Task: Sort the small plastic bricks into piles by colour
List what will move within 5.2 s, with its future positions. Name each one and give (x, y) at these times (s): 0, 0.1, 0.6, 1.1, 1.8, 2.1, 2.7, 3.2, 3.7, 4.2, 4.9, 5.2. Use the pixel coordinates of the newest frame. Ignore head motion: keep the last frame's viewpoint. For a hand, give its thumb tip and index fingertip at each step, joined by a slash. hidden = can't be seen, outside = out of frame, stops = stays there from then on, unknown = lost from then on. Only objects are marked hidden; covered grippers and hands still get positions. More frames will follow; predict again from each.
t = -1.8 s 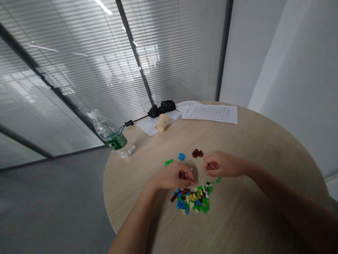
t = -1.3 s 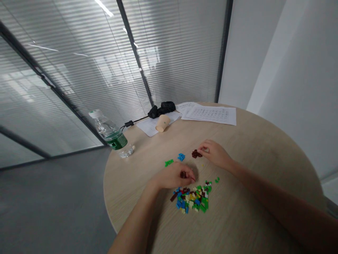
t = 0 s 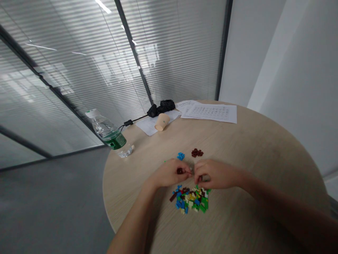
small green brick: (197, 186) (197, 185) (194, 165) (167, 155) hidden hidden hidden hidden hidden hidden hidden hidden
small green brick: (217, 180) (217, 180) (217, 180) (217, 180) (217, 180) (217, 180) (217, 180) (215, 178) (204, 166) (194, 164) (166, 160) hidden
left hand: (189, 177)/(190, 179) (189, 176)/(190, 179) (197, 168)/(191, 175) (167, 155)/(167, 158) (169, 158)/(170, 157) (176, 164)/(176, 161) (172, 163)/(173, 163) (169, 166)/(171, 163) (177, 156)/(179, 158) (193, 164)/(193, 168) (165, 161)/(165, 160) (170, 162)/(172, 160)
right hand: (200, 185)/(197, 188) (199, 184)/(197, 187) (195, 166)/(195, 166) (198, 161)/(192, 160) (201, 161)/(198, 162) (215, 175)/(214, 176) (224, 178)/(217, 178) (219, 178)/(217, 179) (207, 168)/(207, 168) (197, 165)/(197, 166) (199, 164)/(195, 164) (199, 163)/(195, 163)

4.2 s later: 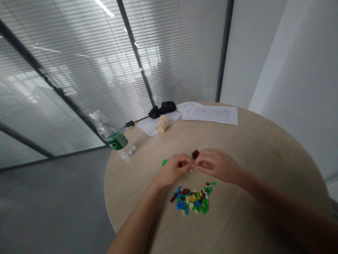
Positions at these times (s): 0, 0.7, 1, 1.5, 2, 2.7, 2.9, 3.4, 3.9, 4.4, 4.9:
small green brick: (194, 165) (167, 161) hidden hidden hidden hidden hidden hidden hidden hidden hidden
small brown brick: hidden hidden hidden hidden (208, 185) (206, 185) (201, 166) (198, 151) hidden hidden hidden
left hand: (194, 165)/(194, 170) (166, 162)/(166, 161) (171, 163)/(173, 161) (170, 168)/(172, 163) (167, 168)/(170, 165) (173, 160)/(176, 161) (178, 162)/(181, 162) (181, 167)/(184, 168) (181, 170)/(184, 172) (181, 174)/(184, 175) (181, 171)/(183, 174)
right hand: (197, 166)/(198, 168) (199, 165)/(196, 165) (200, 164)/(196, 164) (204, 173)/(202, 175) (214, 183)/(209, 186) (212, 186)/(208, 188) (205, 167)/(203, 167) (198, 152)/(198, 154) (200, 152)/(199, 152) (211, 178)/(208, 180) (210, 181)/(207, 184)

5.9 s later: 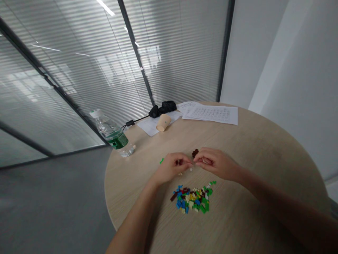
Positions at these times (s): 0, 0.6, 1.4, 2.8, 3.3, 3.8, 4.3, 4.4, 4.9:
small green brick: (193, 163) (166, 160) hidden hidden hidden hidden hidden hidden hidden
small green brick: (213, 183) (213, 183) (196, 166) (167, 160) hidden hidden hidden hidden hidden
small green brick: hidden hidden hidden hidden (210, 182) (195, 167) (164, 157) (163, 158) hidden
left hand: (188, 164)/(188, 166) (165, 161)/(165, 162) (191, 162)/(190, 167) (165, 159)/(166, 158) (174, 158)/(176, 156) (195, 168)/(194, 171) (166, 158)/(166, 159) (162, 158)/(163, 160) (163, 160)/(164, 161)
right hand: (197, 164)/(196, 164) (219, 184)/(214, 183) (198, 166)/(198, 166) (215, 182)/(209, 183) (214, 180)/(210, 181) (197, 169)/(197, 170) (198, 166)/(193, 164) (198, 167)/(193, 165) (200, 175)/(197, 177)

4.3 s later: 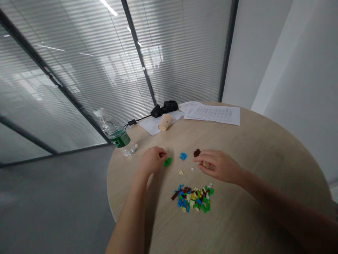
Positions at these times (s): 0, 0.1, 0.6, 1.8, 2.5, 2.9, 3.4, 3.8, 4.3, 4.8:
small green brick: hidden hidden hidden (203, 185) (197, 165) (171, 154) (166, 159) hidden hidden hidden
small white brick: (211, 185) (211, 185) (211, 185) (211, 185) (211, 185) (211, 185) (211, 185) (211, 185) (210, 185) (200, 165)
left hand: (167, 157)/(168, 158) (163, 157)/(164, 158) (165, 159)/(166, 160) (170, 156)/(171, 156) (196, 166)/(196, 171) (171, 156)/(172, 158) (165, 157)/(165, 159) (172, 160)/(173, 160) (170, 160)/(170, 161) (186, 160)/(187, 164)
right hand: (200, 166)/(194, 164) (199, 166)/(194, 165) (202, 174)/(198, 176) (206, 183)/(205, 186) (199, 166)/(199, 167) (200, 163)/(197, 163) (200, 165)/(197, 165) (201, 166)/(199, 167) (216, 183)/(211, 185) (202, 166)/(202, 169)

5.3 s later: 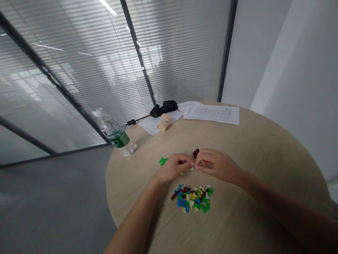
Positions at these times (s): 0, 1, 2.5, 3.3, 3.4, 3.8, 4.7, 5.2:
small white brick: hidden hidden hidden hidden hidden (203, 187) (194, 169) (193, 169)
left hand: (195, 165)/(194, 169) (191, 169)/(190, 171) (183, 175)/(183, 175) (184, 175)/(187, 173) (185, 176)/(188, 174) (186, 178)/(190, 177) (189, 187)/(191, 187) (189, 184)/(191, 186)
right hand: (196, 167)/(197, 167) (203, 169)/(201, 172) (204, 174)/(204, 176) (194, 167)/(193, 169) (195, 166)/(194, 169) (210, 186)/(206, 189) (196, 170)/(196, 171) (208, 181)/(204, 184)

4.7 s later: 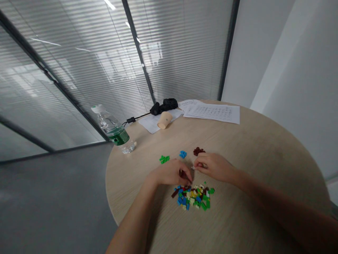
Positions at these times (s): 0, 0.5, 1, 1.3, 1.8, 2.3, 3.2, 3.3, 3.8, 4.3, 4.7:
small green brick: (205, 183) (204, 181) (197, 166) (194, 164) (172, 155) (166, 159) hidden hidden hidden hidden hidden
small cream brick: hidden hidden hidden hidden hidden hidden (200, 182) (200, 182) (196, 170) (192, 165) (175, 167)
left hand: (189, 185)/(192, 185) (189, 182)/(191, 184) (192, 164)/(192, 167) (196, 164)/(193, 167) (173, 156)/(172, 159) (164, 159)/(164, 159) (182, 172)/(184, 171) (182, 175)/(184, 173) (186, 167)/(186, 170) (191, 167)/(188, 170) (172, 168)/(174, 168)
right hand: (196, 168)/(197, 169) (208, 179)/(205, 182) (200, 168)/(200, 170) (196, 165)/(198, 166) (198, 162)/(196, 162) (199, 168)/(197, 170) (204, 181)/(200, 183) (204, 181)/(200, 183) (198, 173)/(199, 174) (195, 167)/(195, 167) (198, 165)/(194, 165)

